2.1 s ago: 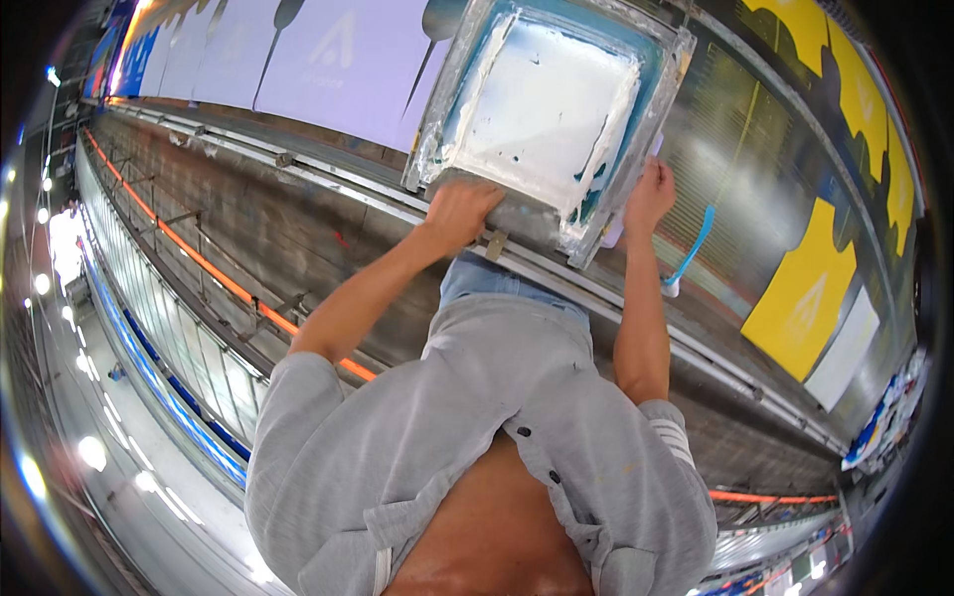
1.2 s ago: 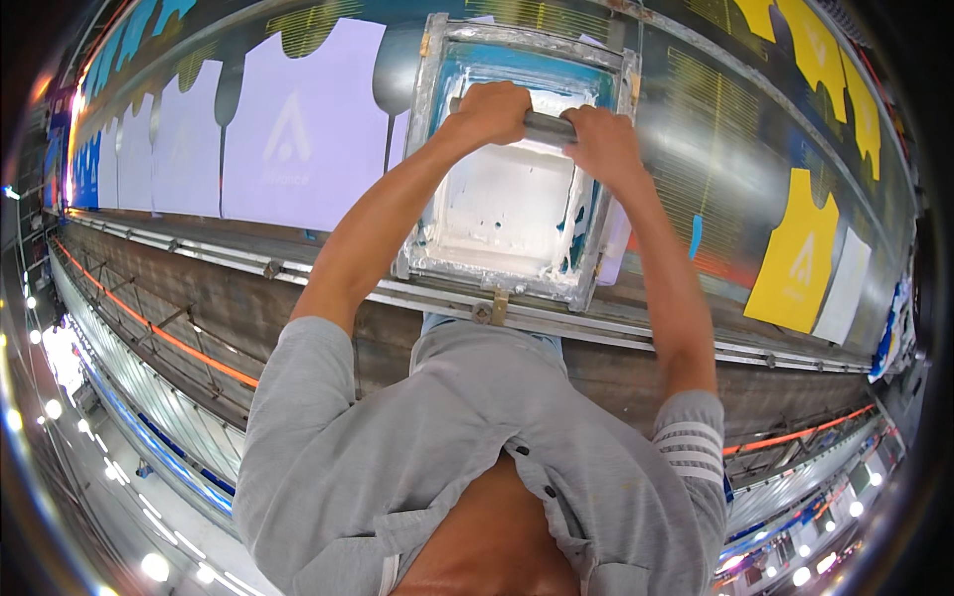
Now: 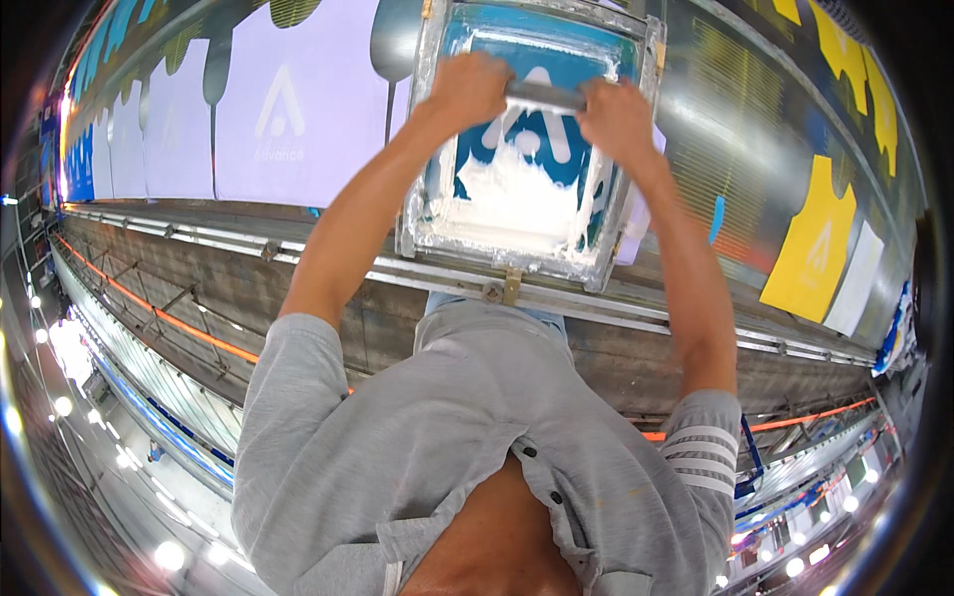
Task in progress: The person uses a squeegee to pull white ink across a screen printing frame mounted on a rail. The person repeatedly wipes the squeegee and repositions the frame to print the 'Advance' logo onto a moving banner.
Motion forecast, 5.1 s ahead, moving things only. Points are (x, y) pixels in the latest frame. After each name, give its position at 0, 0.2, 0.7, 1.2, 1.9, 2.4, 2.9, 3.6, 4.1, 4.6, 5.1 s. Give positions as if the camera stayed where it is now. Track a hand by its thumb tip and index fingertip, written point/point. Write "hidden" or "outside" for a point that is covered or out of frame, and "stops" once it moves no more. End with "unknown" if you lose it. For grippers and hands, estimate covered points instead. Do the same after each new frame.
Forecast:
metal screen printing frame: (529, 142) (529, 142) (529, 142) (529, 142) (529, 142) (529, 142) (534, 131) (539, 140) (437, 104) (324, 120) (332, 118)
squeegee: (541, 98) (550, 38) (521, 202) (518, 202) (538, 108) (525, 211) (520, 196) (528, 147) (425, 208) (309, 211) (302, 135)
left hand: (493, 90)/(509, 79) (496, 30)/(511, 21) (478, 198)/(495, 188) (471, 196)/(483, 187) (488, 103)/(504, 93) (489, 211)/(505, 190) (491, 197)/(496, 179) (501, 151)/(521, 136) (402, 210)/(418, 198) (287, 214)/(302, 197) (278, 150)/(291, 134)
right hand: (589, 106)/(581, 97) (599, 53)/(590, 43) (566, 207)/(561, 204) (564, 210)/(560, 206) (585, 115)/(578, 106) (535, 230)/(548, 185) (638, 158)/(652, 152) (642, 159)/(649, 161) (575, 123)/(578, 119) (419, 114)/(422, 114) (418, 107)/(431, 105)

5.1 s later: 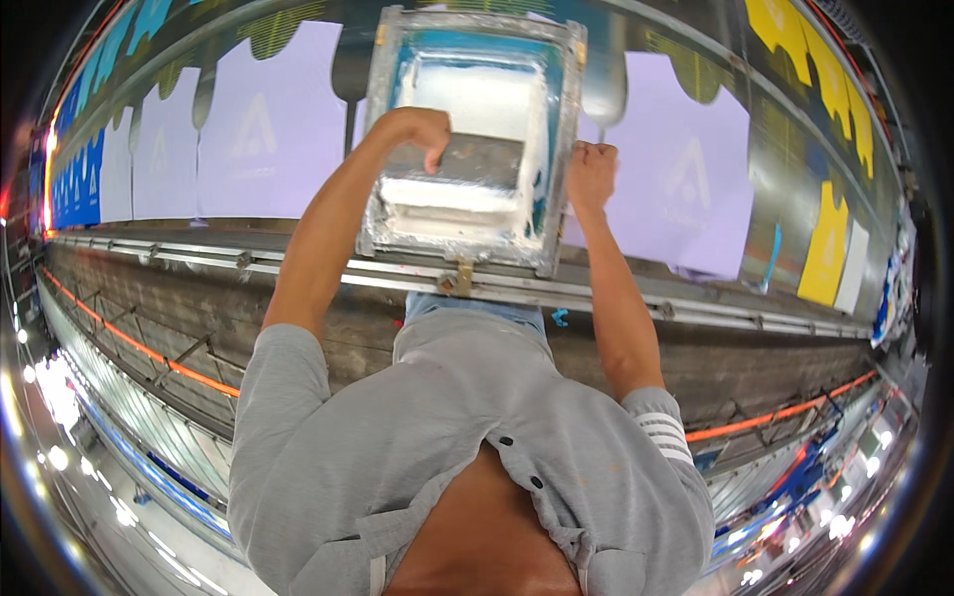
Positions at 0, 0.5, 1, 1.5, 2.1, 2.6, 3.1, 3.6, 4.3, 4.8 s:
metal screen printing frame: (474, 146) (469, 143) (469, 143) (469, 143) (469, 143) (469, 143) (472, 148) (473, 145) (285, 145) (275, 149)
squeegee: (455, 158) (483, 53) (461, 216) (482, 59) (463, 214) (463, 217) (486, 71) (458, 209) (275, 221) (261, 223)
left hand: (427, 170)/(433, 156) (438, 52)/(453, 45) (423, 214)/(440, 201) (435, 57)/(446, 48) (427, 213)/(436, 206) (442, 228)/(449, 213) (454, 81)/(461, 70) (442, 217)/(456, 197) (254, 226)/(264, 210) (250, 232)/(257, 216)
right hand: (579, 147)/(582, 146) (528, 58)/(521, 52) (503, 211)/(499, 210) (524, 60)/(520, 55) (502, 214)/(498, 209) (568, 165)/(593, 149) (581, 169)/(587, 166) (579, 147)/(587, 150) (364, 136)/(369, 136) (353, 133)/(360, 132)

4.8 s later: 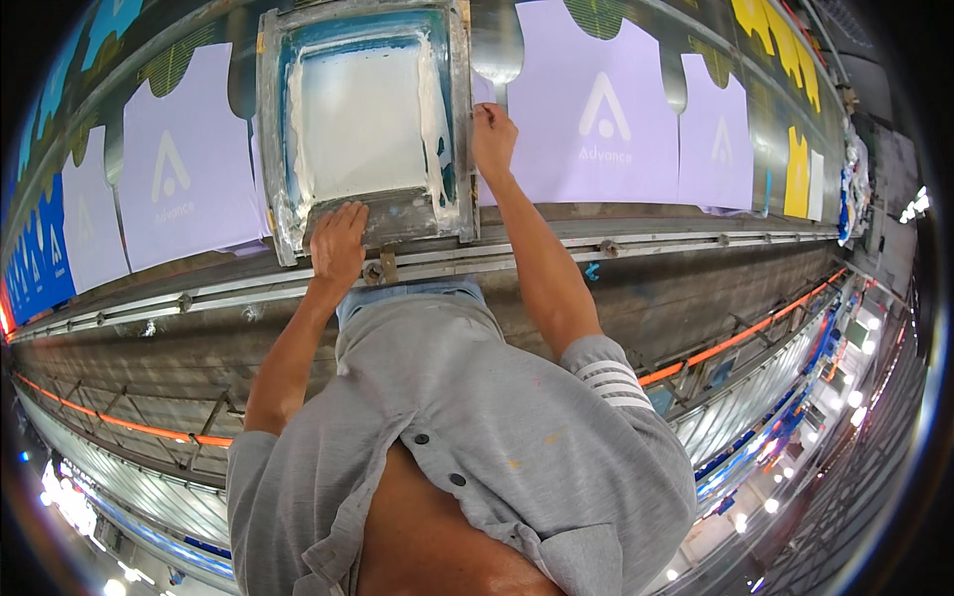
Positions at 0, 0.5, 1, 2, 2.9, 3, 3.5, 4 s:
squeegee: (373, 218) (368, 164) (371, 39) (372, 38) (374, 218) (380, 193) (377, 34) (371, 219)
left hand: (354, 232)/(366, 208) (336, 177)/(341, 162) (325, 48)/(341, 35) (326, 47)/(339, 37) (357, 229)/(368, 207) (358, 213)/(364, 196) (342, 44)/(352, 28) (360, 230)/(372, 201)
right hand: (481, 108)/(479, 107) (463, 88)/(473, 80) (411, 31)/(410, 27) (409, 30)/(406, 27) (469, 131)/(493, 107) (481, 117)/(506, 104) (486, 127)/(494, 124) (495, 99)/(501, 100)

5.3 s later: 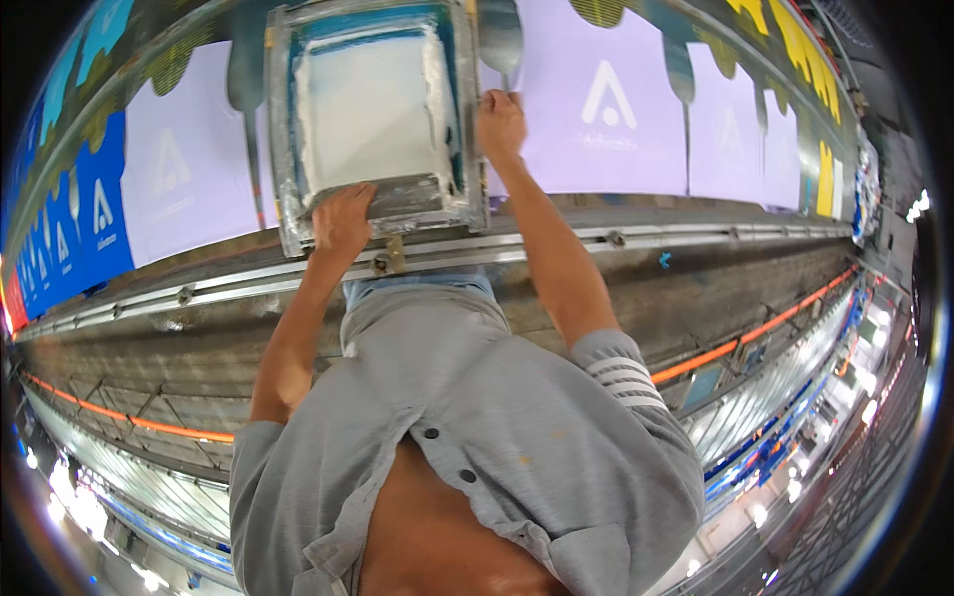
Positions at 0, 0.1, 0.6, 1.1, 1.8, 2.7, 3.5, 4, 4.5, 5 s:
metal screen printing frame: (376, 119) (374, 115) (374, 115) (374, 115) (374, 115) (382, 128) (384, 125) (267, 135) (177, 177) (179, 178)
squeegee: (380, 200) (376, 186) (378, 31) (382, 196) (379, 73) (396, 190) (380, 183) (282, 215) (193, 243) (196, 240)
left hand: (362, 206)/(373, 189) (354, 197)/(366, 183) (332, 40)/(348, 28) (343, 199)/(356, 187) (333, 80)/(349, 72) (373, 190)/(376, 179) (364, 190)/(378, 166) (269, 229)/(282, 203) (176, 249)/(183, 234) (179, 245)/(187, 235)
right hand: (488, 95)/(486, 96) (459, 91)/(467, 89) (421, 29)/(419, 22) (426, 184)/(421, 182) (414, 68)/(413, 59) (489, 118)/(507, 108) (492, 100)/(506, 95) (389, 97)/(397, 91) (260, 144)/(266, 140) (257, 131)/(267, 126)

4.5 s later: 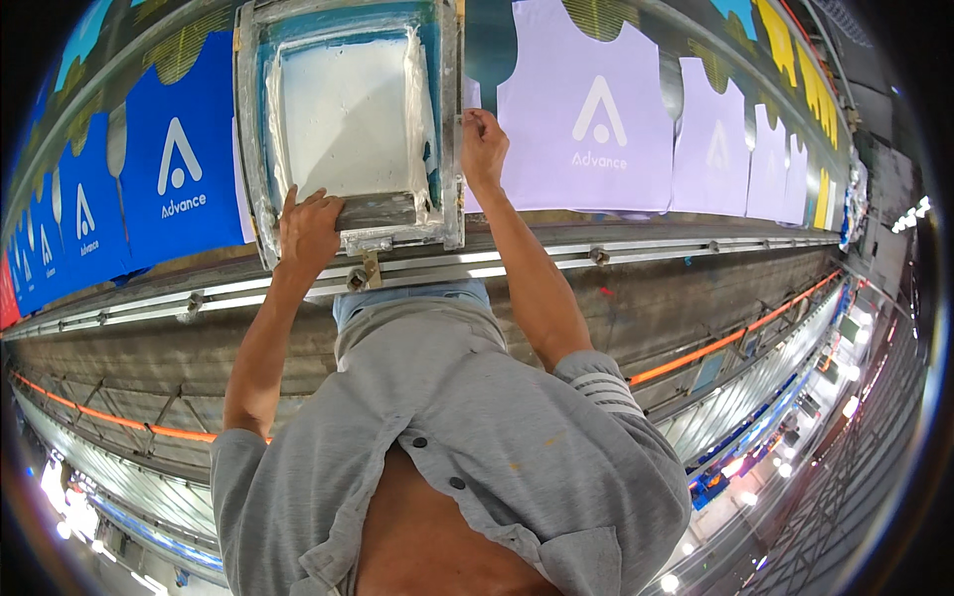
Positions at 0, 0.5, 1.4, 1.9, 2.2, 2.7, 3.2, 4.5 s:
metal screen printing frame: (352, 127) (356, 129) (352, 128) (352, 128) (352, 128) (352, 128) (352, 128) (296, 125)
squeegee: (358, 213) (360, 210) (359, 119) (357, 106) (360, 38) (361, 198) (373, 192) (305, 225)
left hand: (327, 219)/(341, 200) (333, 214)/(344, 202) (315, 126)/(330, 119) (312, 115)/(320, 108) (314, 49)/(318, 44) (325, 207)/(335, 187) (345, 202)/(352, 190) (289, 237)/(299, 210)
right hand: (469, 117)/(469, 114) (466, 102)/(471, 99) (398, 111)/(392, 103) (399, 99)/(395, 94) (406, 36)/(396, 29) (395, 203)/(391, 185) (466, 116)/(491, 100) (422, 101)/(428, 94)

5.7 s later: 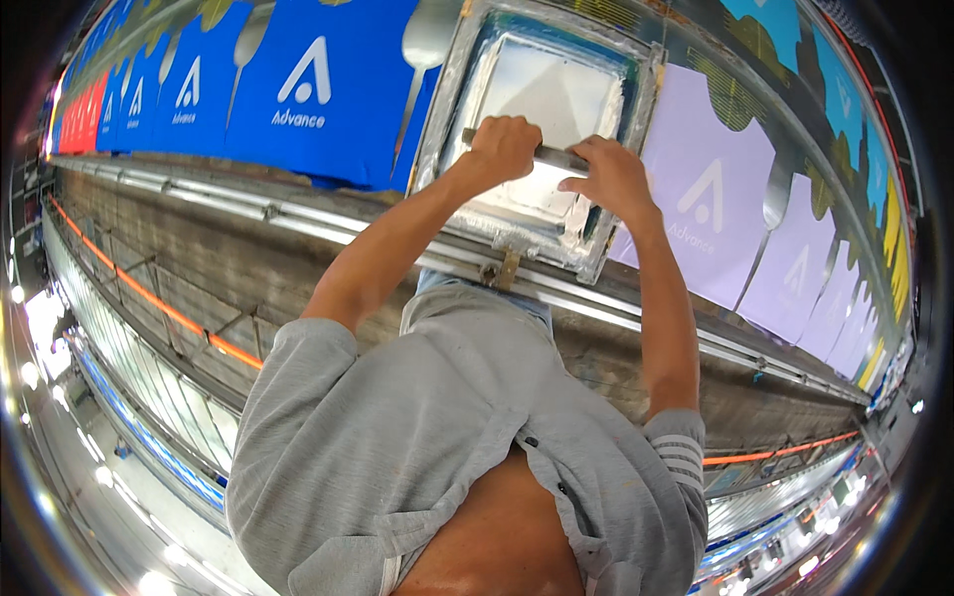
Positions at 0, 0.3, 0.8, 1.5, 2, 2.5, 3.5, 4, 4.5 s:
metal screen printing frame: (540, 134) (540, 134) (540, 134) (540, 134) (540, 134) (540, 134) (540, 136) (430, 94) (343, 99)
squeegee: (534, 153) (577, 54) (533, 167) (571, 53) (522, 198) (514, 214) (515, 199) (396, 178) (313, 167)
left hand: (518, 151)/(523, 149) (531, 43)/(537, 38) (492, 151)/(506, 148) (519, 41)/(531, 36) (486, 184)/(501, 175) (498, 215)/(508, 202) (501, 200)/(521, 183) (379, 184)/(399, 167) (294, 166)/(312, 155)
right hand: (580, 160)/(581, 155) (615, 77)/(613, 68) (578, 178)/(573, 173) (608, 74)/(606, 63) (565, 209)/(562, 199) (630, 184)/(655, 173) (639, 168)/(647, 168) (538, 119)/(545, 115) (436, 104)/(442, 104)

